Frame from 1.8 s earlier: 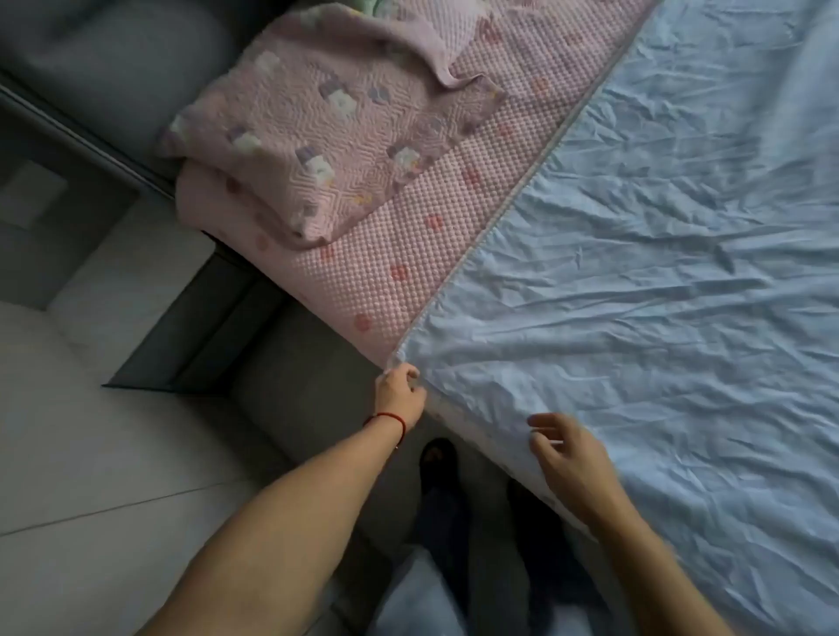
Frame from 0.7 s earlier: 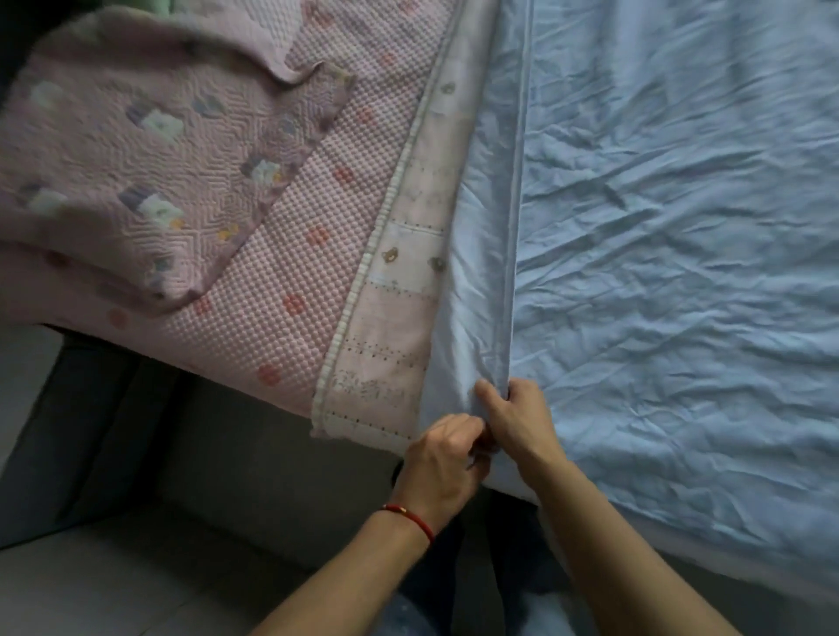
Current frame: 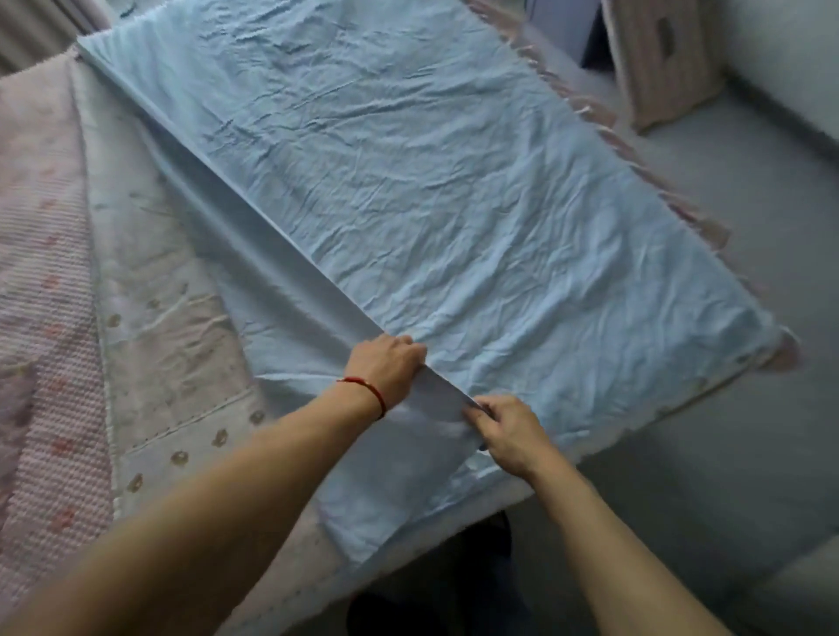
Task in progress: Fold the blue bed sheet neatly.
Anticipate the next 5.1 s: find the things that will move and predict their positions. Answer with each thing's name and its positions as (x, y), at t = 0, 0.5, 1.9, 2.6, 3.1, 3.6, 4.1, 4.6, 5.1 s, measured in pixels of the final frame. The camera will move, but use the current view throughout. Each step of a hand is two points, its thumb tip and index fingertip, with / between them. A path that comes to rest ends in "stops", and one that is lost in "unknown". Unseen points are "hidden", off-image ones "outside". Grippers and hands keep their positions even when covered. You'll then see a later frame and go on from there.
light blue bed sheet: (419, 197) (453, 195) (309, 79) stops
left hand: (407, 358)/(422, 357) (513, 358)/(534, 330) outside outside outside outside outside outside outside
right hand: (459, 402)/(475, 430) (568, 377)/(561, 387) outside outside outside outside outside outside outside

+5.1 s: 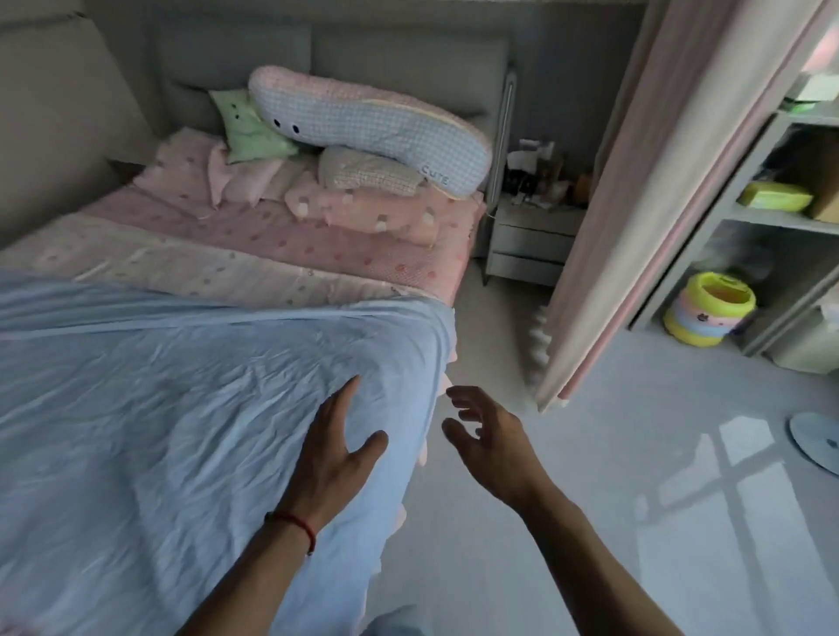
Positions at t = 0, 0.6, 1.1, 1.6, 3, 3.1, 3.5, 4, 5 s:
light blue bed sheet: (184, 433) (184, 433) (184, 433) (275, 325) (210, 381) (218, 390) (203, 436) (165, 489) (225, 522)
left hand: (379, 434)/(359, 375) (404, 305)/(380, 285) (407, 294)/(388, 287) (399, 303)/(384, 308) (328, 434)/(322, 445) (325, 450)/(318, 458) (308, 532)/(301, 537) (257, 631)/(253, 626) outside
right hand: (446, 422)/(448, 391) (455, 316)/(445, 309) (429, 307)/(425, 310) (406, 299)/(405, 299) (423, 448)/(415, 440) (418, 467)/(412, 459) (406, 564)/(403, 554) outside outside

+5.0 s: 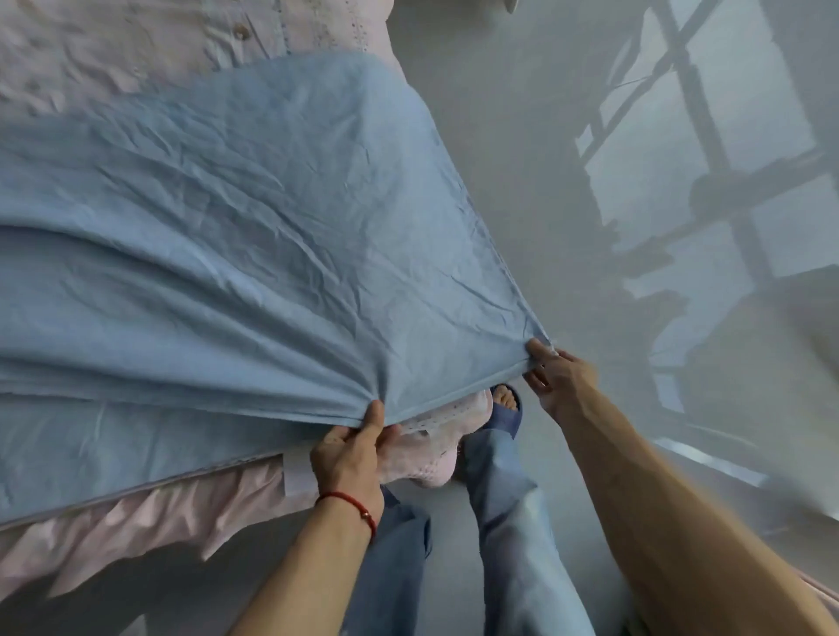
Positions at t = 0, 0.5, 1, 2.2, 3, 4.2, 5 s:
light blue bed sheet: (223, 262) (233, 271) (212, 281) (104, 325) (10, 348) outside outside
left hand: (383, 401)/(383, 414) (337, 386)/(347, 380) (350, 406)/(351, 403) (285, 416)/(286, 415) (170, 443)/(172, 442) (108, 431)/(105, 432) outside
right hand: (524, 341)/(534, 346) (530, 325)/(530, 326) (469, 361)/(473, 364) (448, 410)/(442, 396) (349, 427)/(293, 396) (227, 406)/(193, 370) (0, 479)/outside

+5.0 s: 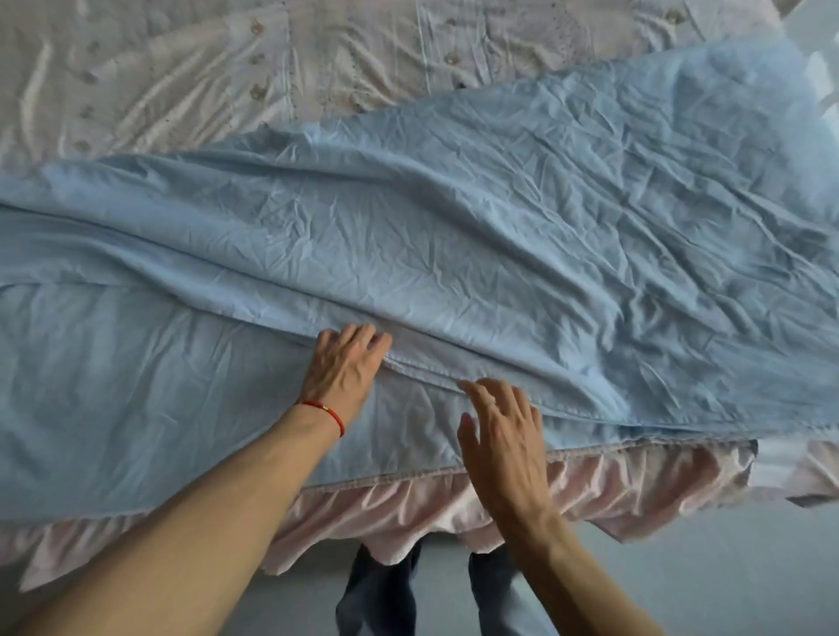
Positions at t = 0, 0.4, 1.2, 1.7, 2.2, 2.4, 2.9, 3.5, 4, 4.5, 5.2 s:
light blue bed sheet: (406, 282) (405, 296) (366, 304) (302, 309) (251, 320) (239, 323) (220, 323) (195, 321) (154, 319) (121, 331) (63, 358)
left hand: (360, 361)/(380, 346) (330, 408)/(347, 390) (324, 473)/(348, 459) (203, 421)/(219, 416) (198, 494)/(209, 498) (217, 506)/(230, 501) (189, 454)/(185, 408) (198, 456)/(211, 398) (125, 465)/(170, 413) (25, 372)/(43, 371) outside
right hand: (464, 423)/(463, 384) (471, 405)/(471, 395) (448, 473)/(437, 442) (331, 466)/(306, 438) (332, 489)/(318, 470) (307, 494)/(316, 484) (256, 447)/(226, 397) (269, 449)/(253, 395) (272, 439)/(263, 396) (105, 449)/(104, 421) (71, 473)/(73, 479)

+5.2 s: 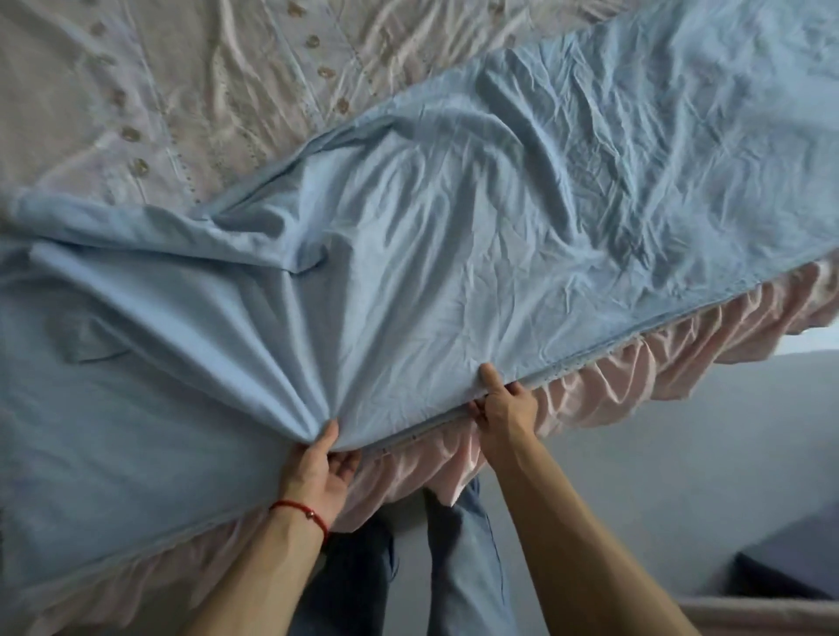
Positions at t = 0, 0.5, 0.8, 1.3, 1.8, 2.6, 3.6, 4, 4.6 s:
light blue bed sheet: (439, 256) (410, 269) (388, 278) (336, 297) (264, 326) (246, 316) (269, 303) (273, 331) (178, 327)
left hand: (340, 419)/(338, 418) (319, 437)/(321, 437) (197, 392)/(213, 377) (31, 392)/(67, 372) (22, 520)/(48, 506) (33, 455)/(36, 462) (75, 293)/(66, 284) (63, 311)/(72, 285) (22, 184)/(49, 210)
right hand: (479, 366)/(481, 372) (461, 394)/(465, 404) (372, 416)/(382, 424) (322, 422)/(339, 439) (247, 465)/(259, 472) (143, 462)/(139, 390) (151, 424)/(166, 401) (111, 445)/(139, 389) (40, 489)/(26, 488)

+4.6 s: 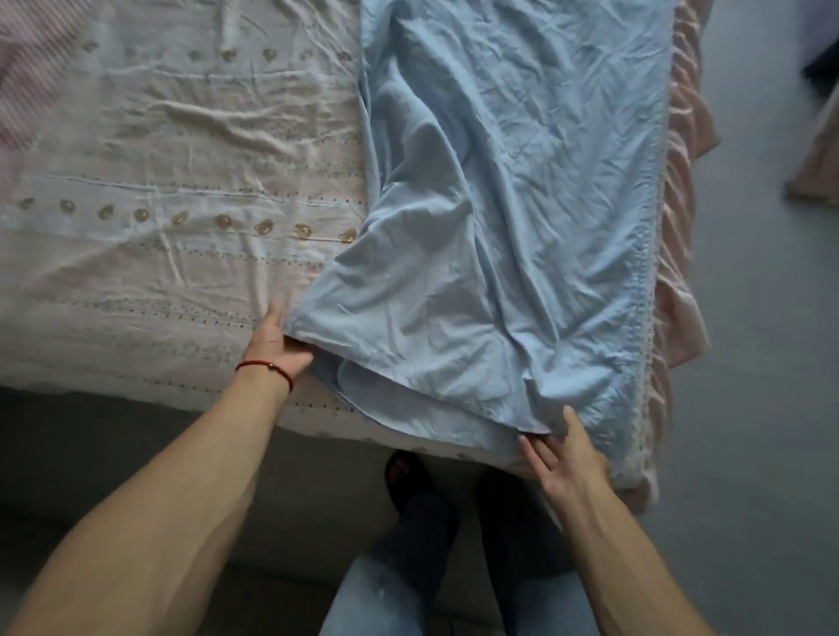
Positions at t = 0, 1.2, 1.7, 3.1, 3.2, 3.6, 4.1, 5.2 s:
light blue bed sheet: (511, 197) (477, 201) (476, 207) outside outside outside (517, 66) (499, 103)
left hand: (287, 293)/(314, 296) (227, 406)/(230, 404) (242, 409)/(245, 401) (182, 393)/(207, 371) (188, 375)/(215, 361) (214, 203)/(236, 196) (329, 167)/(333, 174) (341, 233)/(319, 204)
right hand: (557, 409)/(550, 420) (605, 440)/(613, 453) (601, 441)/(600, 456) (738, 459)/(723, 448) (740, 449)/(724, 436) (737, 232)/(741, 227) (649, 187)/(656, 183) (599, 265)/(621, 235)

